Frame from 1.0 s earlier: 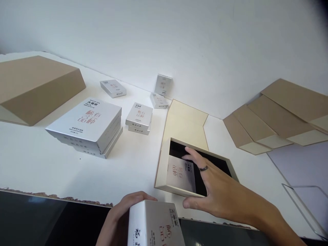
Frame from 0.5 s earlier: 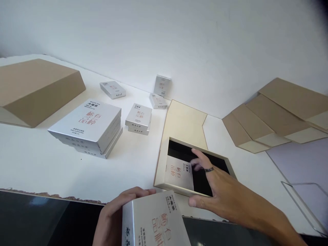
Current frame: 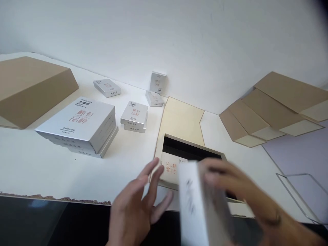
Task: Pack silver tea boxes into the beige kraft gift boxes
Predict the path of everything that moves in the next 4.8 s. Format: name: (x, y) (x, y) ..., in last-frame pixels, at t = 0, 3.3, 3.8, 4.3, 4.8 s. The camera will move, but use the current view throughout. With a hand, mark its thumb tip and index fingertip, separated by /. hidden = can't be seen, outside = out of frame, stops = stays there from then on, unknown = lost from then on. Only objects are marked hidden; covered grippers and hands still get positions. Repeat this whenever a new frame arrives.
silver tea box: (204, 205) (233, 186) hidden hidden hidden
silver tea box: (135, 113) (135, 113) (135, 113) (170, 171) (167, 167)
silver tea box: (134, 128) hidden (203, 177) (206, 180) (200, 176)
left hand: (147, 208)/(148, 174) (168, 210)/(181, 181) (179, 217)/(187, 187) (179, 199)/(195, 169) (179, 197)/(193, 179)

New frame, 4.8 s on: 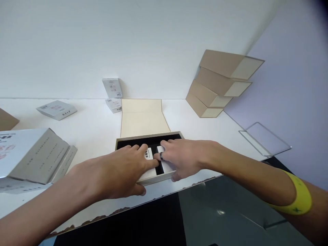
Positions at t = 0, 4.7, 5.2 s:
beige kraft gift box: (151, 159) outside outside
left hand: (142, 187)/(157, 166) outside outside

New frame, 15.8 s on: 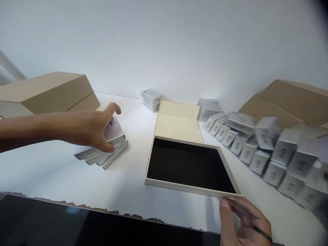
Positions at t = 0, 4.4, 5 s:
silver tea box: (106, 156) (106, 156) (169, 172)
silver tea box: (114, 157) (206, 145) (202, 176)
left hand: (115, 147)/(119, 114) (178, 159)/(182, 134) (174, 202)/(178, 164)
right hand: (220, 200)/(232, 199) (231, 217)/(220, 205) (199, 200)/(193, 167)

